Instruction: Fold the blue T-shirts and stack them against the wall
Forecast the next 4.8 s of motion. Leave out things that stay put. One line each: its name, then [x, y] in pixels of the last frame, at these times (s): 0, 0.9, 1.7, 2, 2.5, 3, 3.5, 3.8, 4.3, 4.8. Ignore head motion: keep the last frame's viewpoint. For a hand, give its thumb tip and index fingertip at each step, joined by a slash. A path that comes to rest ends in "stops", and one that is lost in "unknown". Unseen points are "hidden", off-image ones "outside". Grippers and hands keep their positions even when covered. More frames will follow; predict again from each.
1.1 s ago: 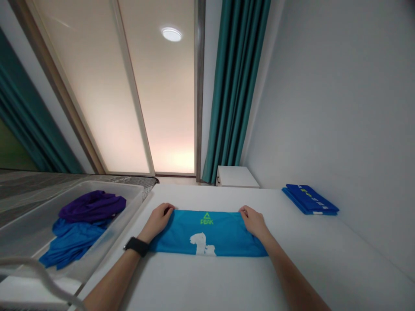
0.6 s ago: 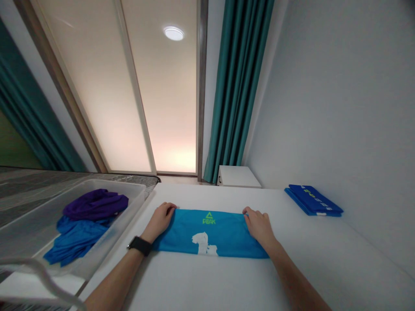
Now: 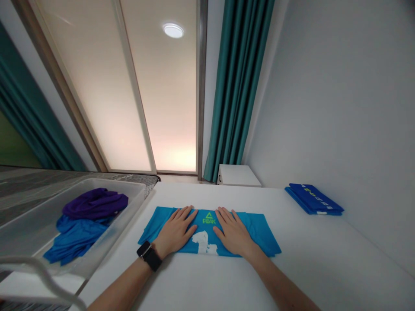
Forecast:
left hand: [196, 226]/[199, 212] [181, 218]/[184, 207] [174, 207]/[177, 205] [173, 205]/[177, 204] [176, 206]/[177, 210] [172, 207]/[176, 208] [177, 210]/[177, 210] [176, 210]/[175, 212] [172, 208]/[172, 211] [175, 206]/[174, 212]
right hand: [214, 227]/[215, 211] [228, 221]/[231, 210] [248, 210]/[244, 210] [243, 210]/[241, 212] [242, 211]/[241, 213] [250, 214]/[241, 212] [247, 216]/[242, 214] [247, 218]/[240, 216] [251, 217]/[243, 216] [245, 210]/[247, 218]

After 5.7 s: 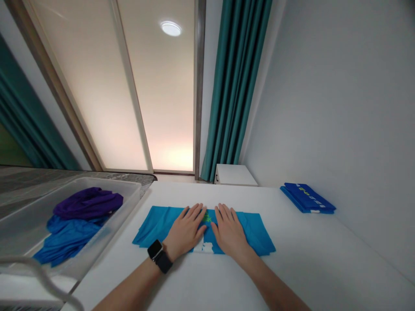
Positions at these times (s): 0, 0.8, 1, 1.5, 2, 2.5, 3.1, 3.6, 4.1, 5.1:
light blue T-shirt with white print: [206, 232] [205, 231] [204, 231] [206, 231] [207, 234] [208, 233] [210, 232] [214, 226] stops
left hand: [206, 226]/[208, 209] [181, 226]/[180, 209] [181, 228]/[178, 212] [187, 245]/[199, 226] [191, 253]/[202, 230] [200, 259]/[206, 234] [203, 264]/[211, 239] [232, 255]/[225, 233] [221, 266]/[221, 236] [199, 269]/[209, 240]
right hand: [213, 222]/[215, 208] [228, 223]/[236, 210] [227, 221]/[233, 208] [228, 220]/[232, 206] [228, 214]/[231, 201] [218, 217]/[223, 203] [211, 212]/[220, 202] [204, 209]/[210, 196] [203, 209]/[207, 195] [198, 199]/[200, 190]

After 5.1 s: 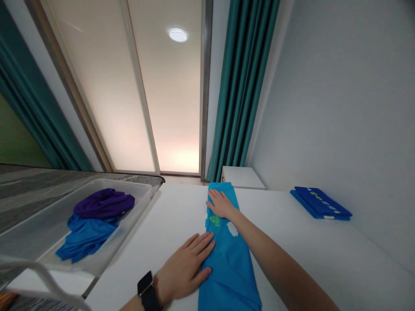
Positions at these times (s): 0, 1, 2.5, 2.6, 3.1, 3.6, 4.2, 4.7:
light blue T-shirt with white print: [224, 230] [225, 233] [227, 238] [228, 239] [227, 236] [231, 246] [227, 225] [225, 224]
left hand: [210, 271]/[220, 243] [201, 254]/[213, 249] [210, 292]/[214, 294] [210, 280]/[213, 284] [212, 303]/[226, 283] [228, 280]/[225, 292] [220, 212]/[218, 217] [207, 214]/[207, 215]
right hand: [207, 202]/[208, 192] [216, 236]/[217, 219] [224, 260]/[216, 249] [223, 278]/[215, 259] [239, 287]/[220, 275] [241, 285]/[240, 291] [224, 217]/[227, 218] [221, 214]/[222, 215]

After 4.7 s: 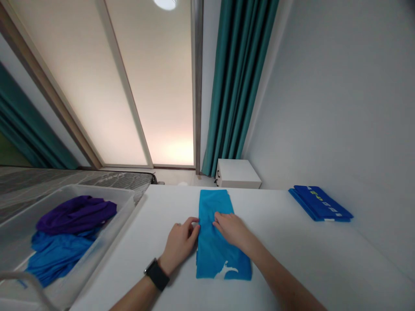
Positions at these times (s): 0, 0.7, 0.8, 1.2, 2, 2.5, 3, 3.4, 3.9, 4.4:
left hand: [199, 225]/[199, 224] [211, 260]/[220, 236] [211, 258]/[219, 233] [209, 258]/[217, 235] [208, 263]/[218, 242] [205, 255]/[214, 234] [208, 256]/[212, 234] [209, 261]/[212, 236] [208, 291]/[220, 259] [202, 291]/[219, 262]
right hand: [214, 223]/[216, 223] [215, 220]/[216, 222] [215, 220]/[216, 221] [217, 216]/[217, 217] [237, 242]/[231, 228] [239, 244]/[232, 226] [223, 249]/[217, 230] [217, 260]/[213, 234] stops

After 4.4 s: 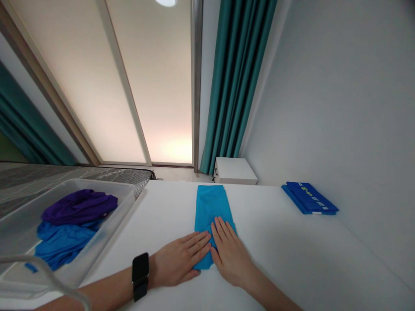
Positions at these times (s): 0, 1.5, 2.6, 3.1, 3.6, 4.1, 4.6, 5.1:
left hand: [198, 273]/[213, 248] [208, 258]/[212, 252] [197, 240]/[194, 240] [194, 228]/[195, 222] [192, 207]/[192, 200] [200, 203]/[201, 210] stops
right hand: [212, 247]/[211, 225] [224, 258]/[215, 249] [217, 215]/[214, 215] [216, 209]/[218, 213] [213, 209]/[213, 212] [216, 201]/[214, 207] [219, 199]/[218, 202] [199, 231]/[201, 212]

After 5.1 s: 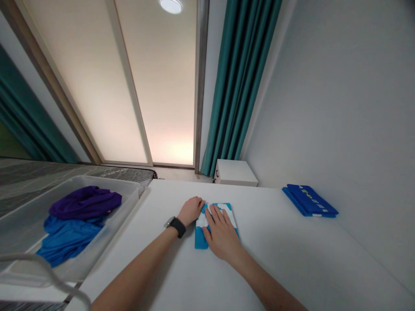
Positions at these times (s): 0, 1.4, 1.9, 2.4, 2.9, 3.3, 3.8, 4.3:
left hand: [204, 201]/[203, 208] [203, 240]/[205, 236] [206, 235]/[206, 235] [206, 235]/[205, 236] [208, 235]/[204, 238] [206, 235]/[204, 237] [205, 240]/[206, 233] [202, 238]/[203, 236]
right hand: [202, 229]/[204, 211] [238, 247]/[223, 235] [230, 241]/[227, 238] [215, 242]/[212, 244] [215, 237]/[211, 237] [215, 238]/[212, 239] [214, 237]/[212, 240] [218, 240]/[214, 241]

